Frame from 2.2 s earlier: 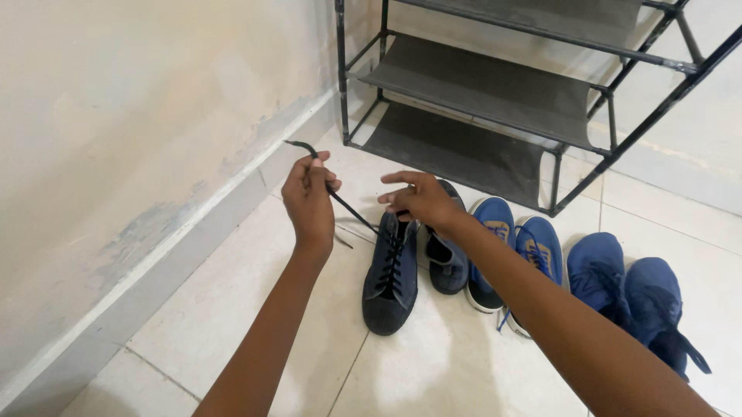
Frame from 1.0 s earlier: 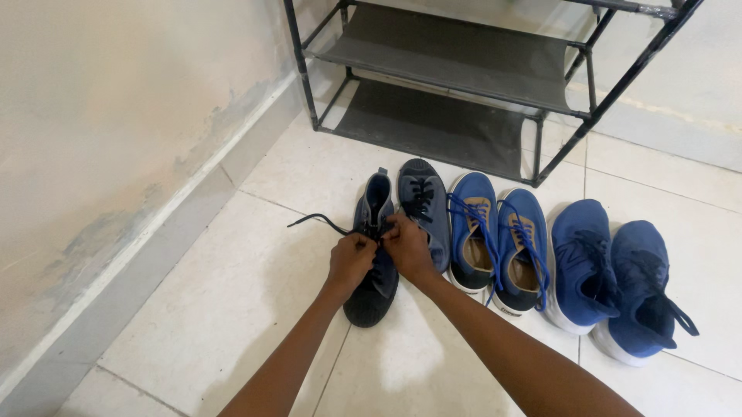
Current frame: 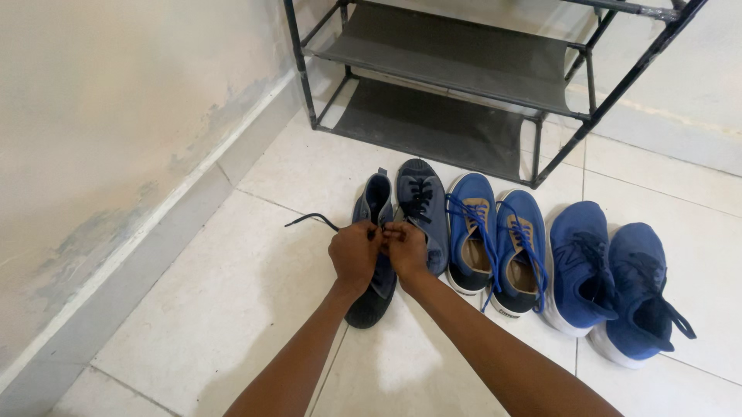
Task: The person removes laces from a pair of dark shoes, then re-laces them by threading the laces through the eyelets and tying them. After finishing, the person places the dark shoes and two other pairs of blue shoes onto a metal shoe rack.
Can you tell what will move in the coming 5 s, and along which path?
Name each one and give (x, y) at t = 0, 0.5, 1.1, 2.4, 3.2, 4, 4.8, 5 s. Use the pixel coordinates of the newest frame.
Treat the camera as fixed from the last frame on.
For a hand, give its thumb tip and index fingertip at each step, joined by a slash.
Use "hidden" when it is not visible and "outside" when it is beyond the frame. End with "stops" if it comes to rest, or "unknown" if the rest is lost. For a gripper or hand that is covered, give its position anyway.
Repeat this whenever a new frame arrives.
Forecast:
dark gray high-top sneaker: (372, 253) (373, 258) (373, 274) (377, 263) (378, 258) stops
black shoelace: (376, 236) (376, 238) (370, 250) (376, 242) (376, 235) stops
left hand: (379, 229)/(374, 230) (378, 241)/(366, 224) (380, 307)/(350, 255) (368, 225)/(365, 222) (368, 222)/(369, 221) (370, 218)/(368, 218) (363, 218)/(367, 216) (372, 216)/(374, 216)
right hand: (388, 233)/(383, 227) (394, 231)/(390, 235) (397, 246)/(395, 251) (395, 206)/(393, 212) (384, 215)/(384, 214) (383, 217)/(385, 216) (382, 219)/(385, 215) (376, 221)/(382, 218)

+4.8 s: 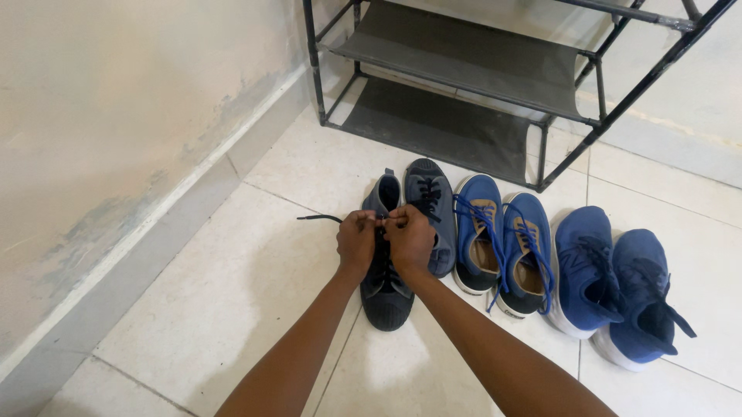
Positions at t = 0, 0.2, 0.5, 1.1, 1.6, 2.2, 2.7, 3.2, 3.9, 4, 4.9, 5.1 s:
black shoelace: (384, 233) (383, 235) (378, 235) (377, 230) (373, 225) (358, 230) (367, 240) (360, 241) (375, 239) (375, 242) (380, 237) (381, 238)
left hand: (370, 218)/(373, 217) (378, 216)/(379, 217) (360, 180)/(360, 183) (326, 202)/(338, 211) (358, 238)/(352, 244) (250, 176)/(270, 166) (322, 169)/(335, 164) (330, 290)/(321, 288) (361, 207)/(381, 198) (372, 229)/(398, 196) (379, 210)/(378, 213) (378, 211)/(375, 213)
right hand: (389, 219)/(392, 216) (383, 221)/(389, 218) (384, 201)/(384, 196) (361, 161)/(360, 155) (333, 139)/(329, 136) (360, 187)/(352, 168) (373, 190)/(364, 179) (394, 262)/(386, 258) (409, 234)/(405, 218) (415, 225)/(412, 216) (386, 219)/(389, 217) (387, 219)/(391, 219)

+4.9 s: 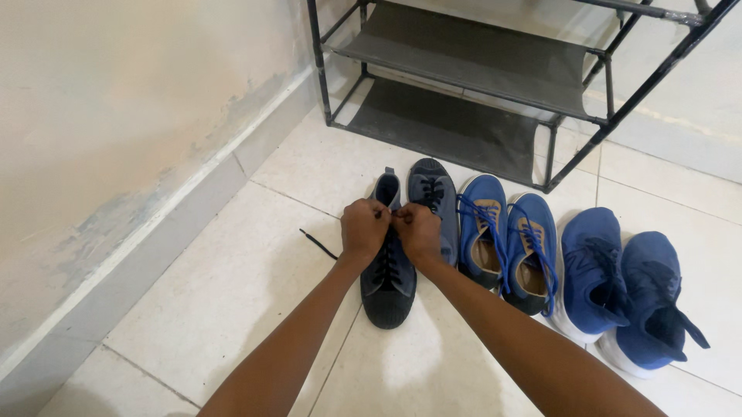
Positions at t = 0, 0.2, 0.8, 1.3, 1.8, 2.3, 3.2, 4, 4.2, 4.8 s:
black shoelace: (387, 235) (389, 236) (390, 240) (388, 250) (389, 249) (402, 225) (398, 228) (395, 220) (391, 218) (379, 221)
left hand: (387, 208)/(386, 210) (386, 209)/(383, 211) (386, 215)/(384, 220) (391, 216)/(392, 221) (392, 219)/(395, 215) (349, 207)/(348, 205) (299, 172)/(301, 170) (379, 199)/(381, 202) (348, 167)/(357, 166) (361, 145)/(381, 141)
right hand: (394, 217)/(397, 215) (395, 217)/(399, 217) (397, 217)/(400, 221) (404, 219)/(404, 218) (405, 215)/(407, 224) (501, 143)/(491, 144) (476, 169)/(472, 172) (438, 171)/(433, 173) (451, 161)/(445, 164) (415, 181)/(412, 174)

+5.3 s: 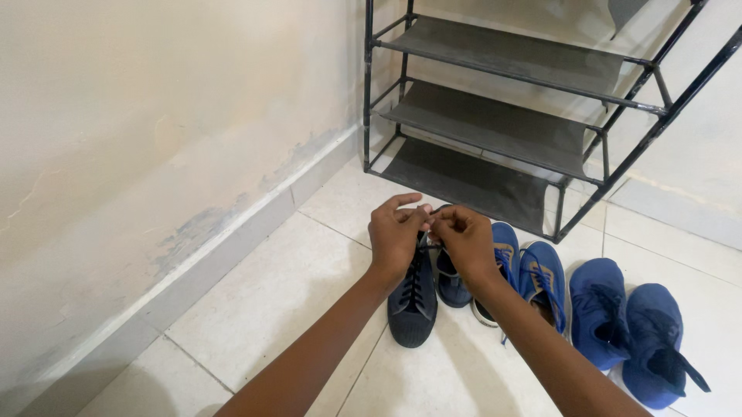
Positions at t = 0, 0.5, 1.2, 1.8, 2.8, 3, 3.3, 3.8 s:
black shoelace: (421, 244) (421, 239) (422, 241) (420, 231) (410, 258) (410, 257) stops
left hand: (429, 208)/(422, 197) (424, 213)/(428, 219) (427, 218)/(420, 223) (411, 204)/(411, 217) (337, 233)/(330, 216) (403, 252)/(399, 243) (394, 247)/(395, 251) (395, 231)/(401, 241)
right hand: (435, 224)/(430, 221) (428, 221)/(425, 216) (428, 229)/(428, 228) (441, 219)/(440, 210) (476, 246)/(478, 231) (419, 264)/(423, 253) (428, 254)/(433, 256) (435, 235)/(436, 246)

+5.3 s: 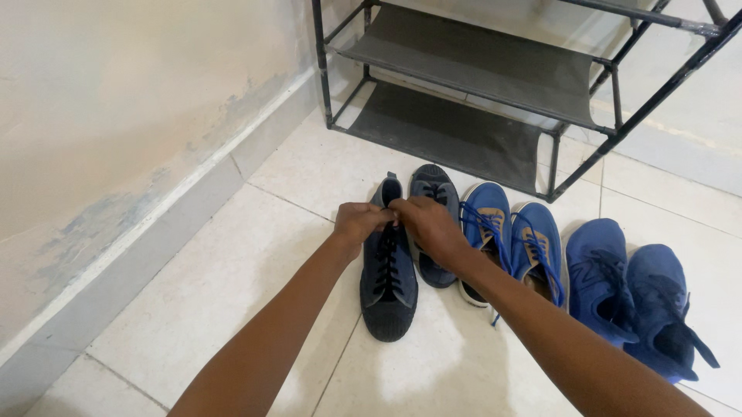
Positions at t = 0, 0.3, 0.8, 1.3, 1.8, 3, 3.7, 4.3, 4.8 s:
dark gray high-top sneaker: (388, 262) (388, 262) (388, 262) (388, 262) (391, 261) (370, 227) (371, 228) (378, 230) (381, 231)
left hand: (397, 214)/(391, 219) (401, 209)/(397, 210) (393, 203)/(388, 210) (355, 228)/(352, 238) (379, 328)/(381, 245) (383, 271)/(383, 248) (375, 269)/(391, 240) (382, 277)/(399, 244) (380, 292)/(394, 241)
right hand: (401, 216)/(393, 207) (400, 219)/(404, 221) (401, 215)/(409, 210) (430, 230)/(436, 227) (434, 282)/(442, 243) (438, 267)/(444, 253) (447, 264)/(449, 247) (454, 266)/(455, 254) (448, 285)/(441, 256)

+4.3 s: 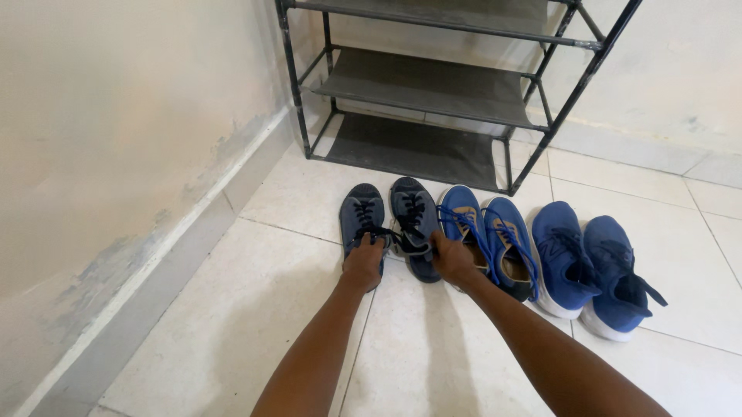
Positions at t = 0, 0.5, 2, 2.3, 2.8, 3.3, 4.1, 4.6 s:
dark gray high-top sneaker: (362, 232) (365, 231) (353, 216) (367, 211) (373, 103) outside outside outside
dark gray high-top sneaker: (415, 229) (419, 227) (405, 212) (409, 219) (436, 121) outside outside outside
left hand: (373, 273)/(382, 241) (373, 286)/(378, 239) (375, 264)/(325, 246) (383, 236)/(346, 235) (400, 121)/(346, 126) outside outside outside
right hand: (434, 253)/(433, 242) (432, 269)/(421, 245) (404, 267)/(419, 239) (401, 236)/(405, 228) (438, 107)/(437, 122) outside outside outside

